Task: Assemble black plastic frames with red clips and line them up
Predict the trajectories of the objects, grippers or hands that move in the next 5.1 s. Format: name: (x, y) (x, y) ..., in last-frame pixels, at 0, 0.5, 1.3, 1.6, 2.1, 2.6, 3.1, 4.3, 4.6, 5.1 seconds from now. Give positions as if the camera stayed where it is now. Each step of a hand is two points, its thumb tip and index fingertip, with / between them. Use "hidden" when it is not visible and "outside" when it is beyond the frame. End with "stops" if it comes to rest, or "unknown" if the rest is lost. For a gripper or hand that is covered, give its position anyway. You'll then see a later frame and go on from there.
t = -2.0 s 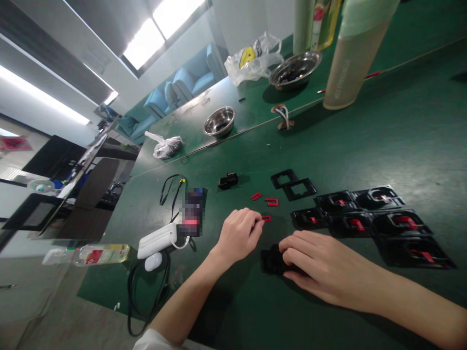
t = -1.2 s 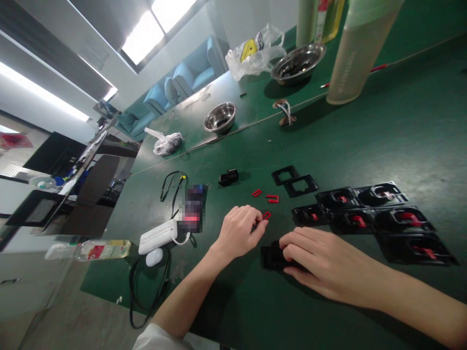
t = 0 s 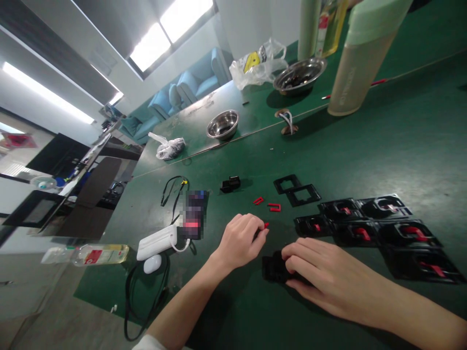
small red plastic clip: (266, 226) (267, 228) (266, 234) (272, 243) (286, 262) (286, 258) (284, 253) (285, 255) stops
left hand: (266, 229)/(263, 232) (266, 230)/(264, 234) (259, 237)/(263, 239) (263, 246)/(268, 247) (277, 266)/(280, 270) (283, 269)/(277, 247) (278, 253)/(276, 248) (280, 258)/(276, 252) stops
right hand: (291, 275)/(293, 278) (291, 279)/(293, 280) (291, 277)/(290, 277) (294, 276)/(283, 265) (294, 265)/(284, 260) (295, 259)/(290, 258) stops

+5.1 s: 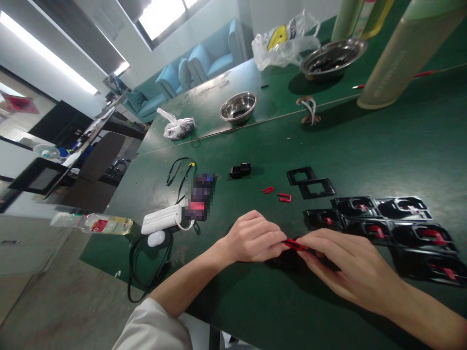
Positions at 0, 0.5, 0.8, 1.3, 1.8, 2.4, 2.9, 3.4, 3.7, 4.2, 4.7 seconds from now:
small red plastic clip: (295, 245) (295, 244) (295, 244) (298, 246) (313, 255) (297, 268) (292, 260) (285, 261) (286, 255) (285, 258) (286, 260)
left hand: (288, 245)/(285, 238) (288, 245)/(287, 238) (287, 245)/(287, 237) (290, 252)/(287, 240) (292, 283)/(284, 239) (294, 278)/(280, 243) (292, 275)/(279, 244) (293, 272)/(279, 242) (293, 269)/(280, 241) stops
right hand: (306, 250)/(298, 247) (304, 248)/(298, 245) (305, 249)/(300, 247) (303, 251)/(299, 244) (311, 257)/(317, 260) (305, 274)/(297, 266) (298, 268)/(290, 261) (295, 262)/(281, 262) (296, 259)/(281, 257) (296, 259)/(282, 260) (295, 264)/(282, 265)

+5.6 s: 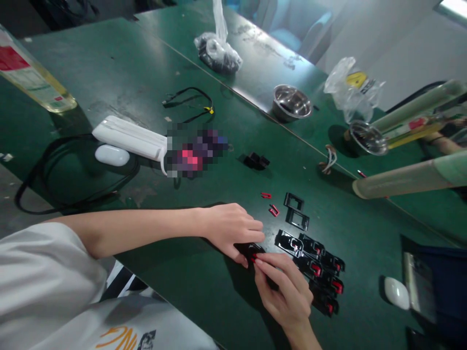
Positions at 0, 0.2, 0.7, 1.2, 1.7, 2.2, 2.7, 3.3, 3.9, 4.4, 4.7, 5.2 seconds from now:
small red plastic clip: (255, 257) (253, 258) (255, 259) (256, 263) (254, 264) (256, 265) (256, 267) (256, 269) (257, 266) stops
black plastic frame: (250, 252) (248, 251) (244, 242) (243, 237) (242, 239) stops
left hand: (247, 265)/(250, 242) (247, 266)/(250, 242) (245, 260)/(251, 237) (244, 256)/(249, 235) (246, 258)/(248, 237) stops
right hand: (258, 265)/(253, 265) (259, 265)/(253, 264) (259, 265)/(256, 266) (259, 269)/(254, 269) (257, 270)/(254, 269) (258, 271)/(255, 271) (259, 270)/(256, 270) (259, 274)/(252, 276) (260, 269)/(257, 270) (259, 270)/(257, 271) (258, 268)/(257, 266) (256, 268)/(254, 267)

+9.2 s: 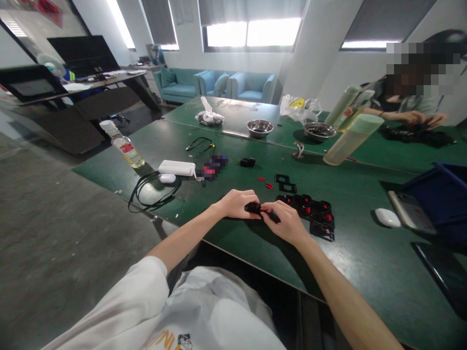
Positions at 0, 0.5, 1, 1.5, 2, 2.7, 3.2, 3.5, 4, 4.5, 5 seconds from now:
black plastic frame: (253, 208) (253, 208) (253, 208) (252, 208) (253, 208) (257, 210) (257, 211) (258, 210) (259, 210) (262, 209) (263, 208)
left hand: (260, 217)/(256, 206) (260, 217)/(256, 207) (260, 218)/(257, 207) (260, 218)/(257, 206) (260, 217)/(257, 206) (260, 220)/(258, 206) (255, 219)/(252, 203) (250, 216)/(251, 204) (248, 213)/(251, 205) (253, 213)/(254, 205) (254, 211)/(255, 203)
right hand: (263, 212)/(260, 209) (263, 212)/(259, 210) (264, 211)/(260, 210) (262, 212)/(257, 211) (262, 212)/(257, 210) (271, 211)/(269, 207) (268, 214)/(276, 222) (267, 215)/(277, 225) (257, 225)/(269, 234) stops

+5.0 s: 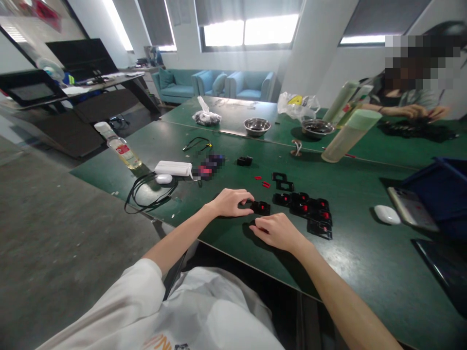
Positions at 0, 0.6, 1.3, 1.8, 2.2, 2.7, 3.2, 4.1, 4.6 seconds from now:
small red plastic clip: (263, 207) (268, 209) (278, 214) (292, 218) (291, 219) (298, 220) (299, 220) hidden hidden
black plastic frame: (260, 207) (265, 209) (277, 214) (290, 218) (291, 218) (296, 219) (297, 221) hidden hidden
left hand: (252, 211)/(253, 203) (256, 212)/(258, 203) (266, 214)/(269, 207) (271, 213)/(278, 209) (270, 213)/(279, 209) (278, 218)/(286, 212) (281, 217)/(284, 211) (278, 214)/(275, 215) (277, 214)/(276, 215)

